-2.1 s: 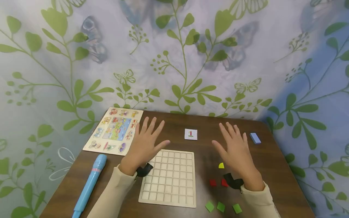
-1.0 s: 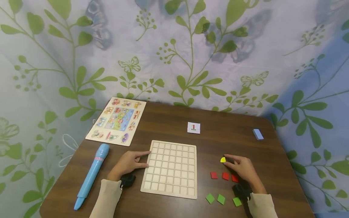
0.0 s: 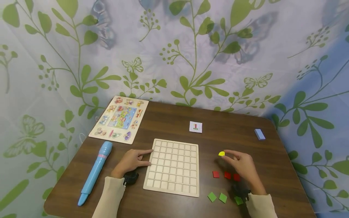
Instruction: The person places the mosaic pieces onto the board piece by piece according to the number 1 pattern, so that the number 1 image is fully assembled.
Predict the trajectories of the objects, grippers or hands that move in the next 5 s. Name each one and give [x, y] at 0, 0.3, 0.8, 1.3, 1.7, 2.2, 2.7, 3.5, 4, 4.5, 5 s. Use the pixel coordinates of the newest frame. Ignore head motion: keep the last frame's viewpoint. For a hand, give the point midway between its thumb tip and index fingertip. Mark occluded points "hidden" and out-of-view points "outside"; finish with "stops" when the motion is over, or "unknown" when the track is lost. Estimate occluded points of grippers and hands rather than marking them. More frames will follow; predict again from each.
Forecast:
yellow quarter-circle mosaic piece: [221, 154] [212, 150] [199, 148] [191, 147] [185, 146] [179, 145] [175, 148] [169, 150] stops
right hand: [226, 156] [217, 152] [203, 149] [194, 148] [188, 147] [182, 146] [178, 148] [172, 151] stops

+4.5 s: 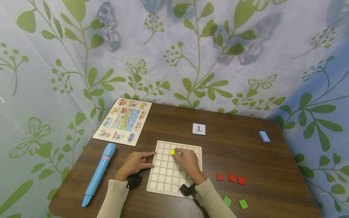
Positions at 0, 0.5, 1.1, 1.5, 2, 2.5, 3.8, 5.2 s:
red square mosaic piece: [220, 178] [220, 178] [220, 178] [220, 178] [220, 178] [221, 179] [221, 169] [188, 152]
right hand: [175, 153] [175, 153] [197, 152] [221, 163] [225, 178] [224, 180] [225, 172] [191, 154]

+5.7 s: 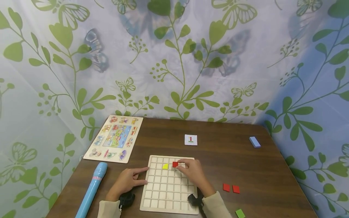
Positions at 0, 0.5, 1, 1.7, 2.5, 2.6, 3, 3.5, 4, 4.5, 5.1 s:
right hand: [179, 166] [176, 166] [175, 167] [175, 167] [181, 165] [184, 165] [206, 165] [232, 184] [231, 188] stops

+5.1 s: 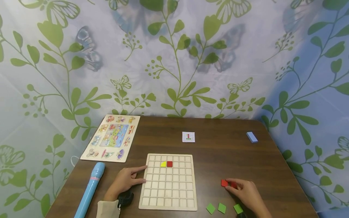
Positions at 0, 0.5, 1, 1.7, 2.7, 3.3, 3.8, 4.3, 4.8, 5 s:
red square mosaic piece: [224, 183] [226, 181] [219, 172] [191, 163] [172, 168] [170, 171] stops
right hand: [229, 185] [230, 184] [223, 175] [195, 165] [175, 170] [173, 172] [173, 171] [173, 171] [183, 169] [198, 170]

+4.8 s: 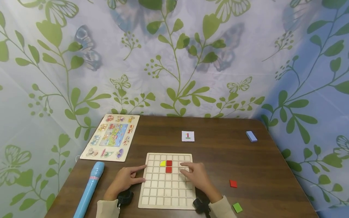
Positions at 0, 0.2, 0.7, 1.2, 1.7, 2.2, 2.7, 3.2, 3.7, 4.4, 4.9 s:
red square mosaic piece: [233, 183] [233, 183] [233, 183] [233, 183] [233, 184] [234, 183] [233, 179] [204, 170] [180, 168] [170, 174] [169, 177]
right hand: [182, 169] [197, 169] [234, 182] [238, 184] [238, 185] [239, 185] [237, 181] [208, 172] [184, 170] [173, 176] [171, 178]

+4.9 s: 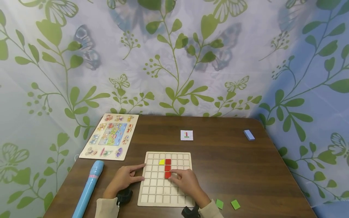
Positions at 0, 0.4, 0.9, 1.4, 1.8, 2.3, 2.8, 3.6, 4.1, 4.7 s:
green square mosaic piece: [220, 204] [220, 204] [220, 204] [220, 204] [220, 204] [220, 204] [220, 204] [220, 201] [218, 190] [190, 174]
right hand: [171, 176] [170, 175] [170, 175] [173, 174] [182, 177] [220, 197] [218, 206] [221, 204] [220, 193] [192, 176]

